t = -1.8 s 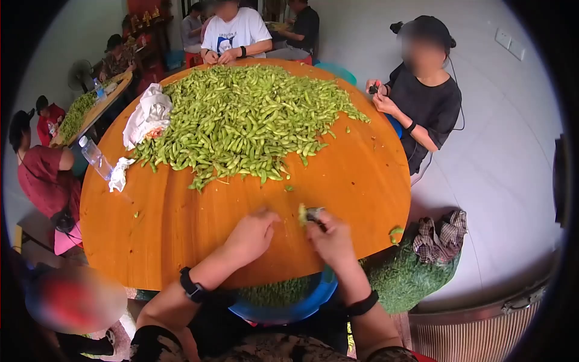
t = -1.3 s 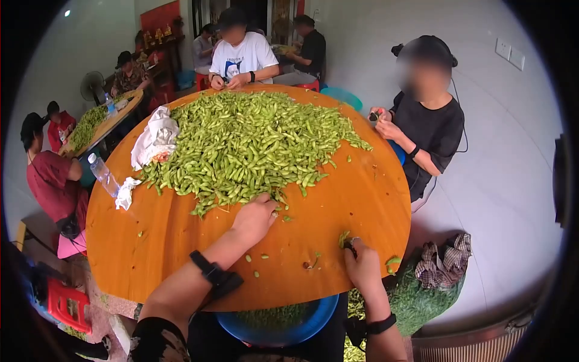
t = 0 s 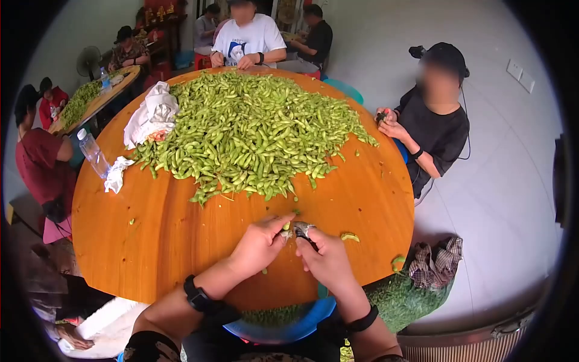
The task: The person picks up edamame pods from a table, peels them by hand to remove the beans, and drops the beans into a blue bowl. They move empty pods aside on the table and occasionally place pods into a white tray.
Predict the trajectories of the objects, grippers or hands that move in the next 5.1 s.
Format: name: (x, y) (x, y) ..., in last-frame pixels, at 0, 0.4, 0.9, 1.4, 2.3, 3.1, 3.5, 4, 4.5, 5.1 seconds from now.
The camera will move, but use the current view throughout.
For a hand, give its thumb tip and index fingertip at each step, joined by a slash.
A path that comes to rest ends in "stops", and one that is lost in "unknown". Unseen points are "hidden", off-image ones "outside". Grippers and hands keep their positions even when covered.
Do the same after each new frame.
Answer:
small tool with black and teal handle: (309, 241) (311, 245) (309, 245) (309, 248) (318, 251) (322, 269) (312, 256) (321, 270) (317, 263) (348, 243)
green edamame pod: (287, 226) (290, 233) (288, 232) (290, 235) (299, 247) (301, 247) (298, 245) (303, 251) (297, 259) (328, 261)
left hand: (283, 237)/(293, 215) (286, 242)/(293, 220) (282, 240)/(292, 222) (285, 243)/(293, 228) (293, 252)/(300, 240) (295, 243)/(300, 245) (294, 245)/(301, 237) (300, 250)/(309, 236) (292, 263)/(293, 264) (288, 194)/(281, 190)
right hand: (299, 242)/(297, 241) (297, 245)/(293, 238) (296, 245)/(290, 242) (299, 247)/(293, 239) (306, 255)/(310, 261) (310, 251)/(308, 254) (302, 256)/(311, 254) (307, 250)/(305, 253) (302, 262)/(304, 267) (345, 245)/(343, 244)

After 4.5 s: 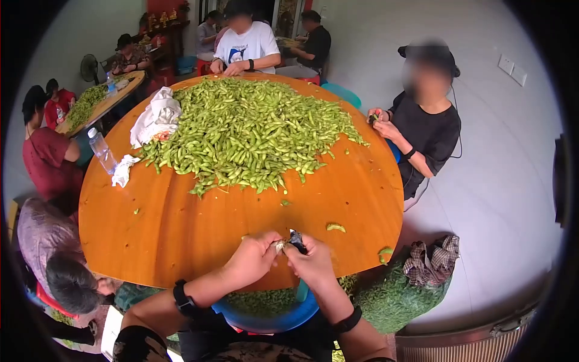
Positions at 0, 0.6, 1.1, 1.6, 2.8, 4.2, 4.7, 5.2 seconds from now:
small tool with black and teal handle: (299, 246) (332, 232) (311, 225) (308, 229) (295, 234) (295, 256) (345, 240) (337, 235)
green edamame pod: (283, 244) (314, 249) stops
green edamame pod: hidden hidden (271, 180) (286, 209) (279, 218) (279, 225) (330, 229) (332, 232)
left hand: (277, 246)/(278, 247) (276, 186)/(270, 182) (269, 187)/(268, 182) (276, 217)/(288, 204) (275, 219)/(281, 215) (278, 229)/(284, 230) (269, 218)/(280, 213) (299, 206)/(306, 201)
right hand: (286, 245)/(288, 250) (329, 233)/(328, 232) (302, 227)/(301, 228) (296, 225)/(293, 227) (283, 233)/(279, 230) (289, 237)/(284, 233) (341, 236)/(337, 239) (331, 234)/(326, 233)

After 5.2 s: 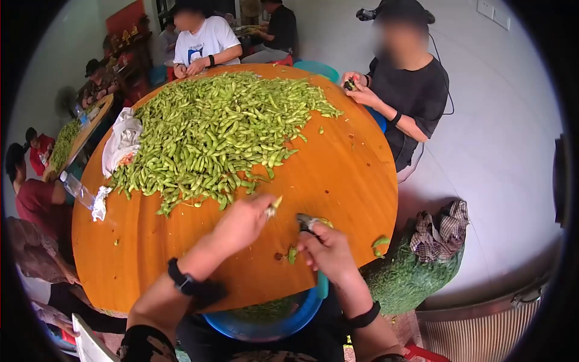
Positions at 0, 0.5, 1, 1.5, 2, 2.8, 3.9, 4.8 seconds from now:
small tool with black and teal handle: (313, 237) (271, 258) (271, 255) (275, 261) (271, 254) (307, 243) (308, 245) (259, 244)
pale green edamame pod: (275, 204) (262, 233) (261, 233) (262, 232) (259, 228) (295, 227) (296, 207) (296, 207)
green edamame pod: hidden hidden hidden hidden hidden hidden (227, 210) (246, 233)
left hand: (263, 209)/(270, 202) (253, 245)/(258, 231) (249, 244)/(258, 233) (249, 239)/(261, 232) (250, 237)/(255, 232) (209, 264)/(215, 254) (225, 213)/(231, 208) (237, 239)/(243, 217)
right hand: (304, 237)/(299, 236) (263, 252)/(261, 255) (263, 247)/(261, 251) (265, 247)/(261, 248) (258, 246)/(253, 245) (299, 244)/(295, 240) (301, 246)/(297, 245) (247, 245)/(244, 243)

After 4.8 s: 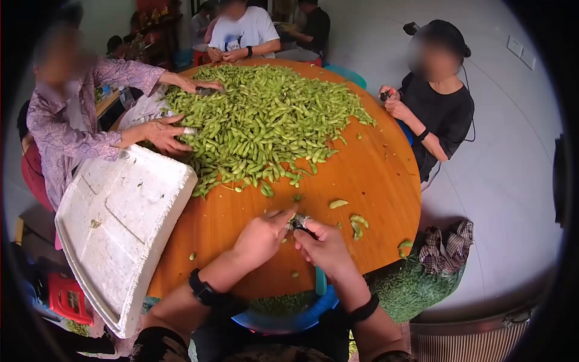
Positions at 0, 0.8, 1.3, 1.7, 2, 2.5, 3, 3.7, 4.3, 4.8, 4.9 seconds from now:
small tool with black and teal handle: (308, 233) (320, 246) (327, 235) (348, 242) (324, 232) (311, 242) (306, 246) (302, 242) (305, 233) (312, 244) (318, 249)
green edamame pod: (292, 222) (294, 220) (312, 224) (338, 228) stops
green edamame pod: hidden hidden hidden hidden (279, 198) (290, 224) (283, 219) (283, 220) (290, 217) (295, 231) (300, 234)
left hand: (283, 227)/(294, 206) (287, 223)/(298, 214) (285, 236)/(290, 229) (261, 192)/(272, 184) (271, 205)/(282, 194) (281, 234)/(293, 210) (276, 224)/(285, 213) (275, 221)/(286, 223) (284, 217)/(292, 217) (291, 238)/(293, 235) (292, 239)/(295, 237)
right hand: (296, 233)/(292, 231) (303, 229)/(297, 228) (320, 237)/(319, 229) (343, 242)/(344, 239) (316, 234)/(312, 227) (297, 235)/(293, 238) (294, 228)/(289, 227) (292, 230)/(287, 227) (288, 227)/(291, 231) (295, 239)/(300, 245) (302, 243)/(306, 246)

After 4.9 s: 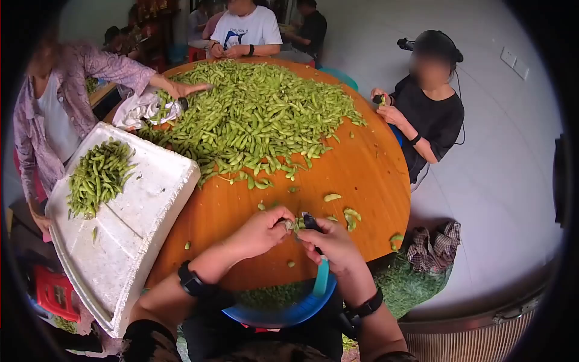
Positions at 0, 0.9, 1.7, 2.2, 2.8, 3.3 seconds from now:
small tool with black and teal handle: (316, 237) (312, 224) (303, 224) (302, 229) (347, 223) (309, 224)
green edamame pod: (298, 224) (335, 207) stops
green edamame pod: hidden (281, 208) (282, 217) (280, 217) (337, 207) hidden
left hand: (290, 228)/(292, 227) (274, 214)/(279, 207) (276, 222)/(283, 210) (276, 221)/(283, 211) (246, 195)/(257, 190) (279, 222)/(292, 198)
right hand: (300, 231)/(304, 234) (300, 223)/(295, 220) (291, 224)/(285, 218) (289, 229)/(283, 222) (342, 221)/(341, 220) (298, 221)/(294, 225)

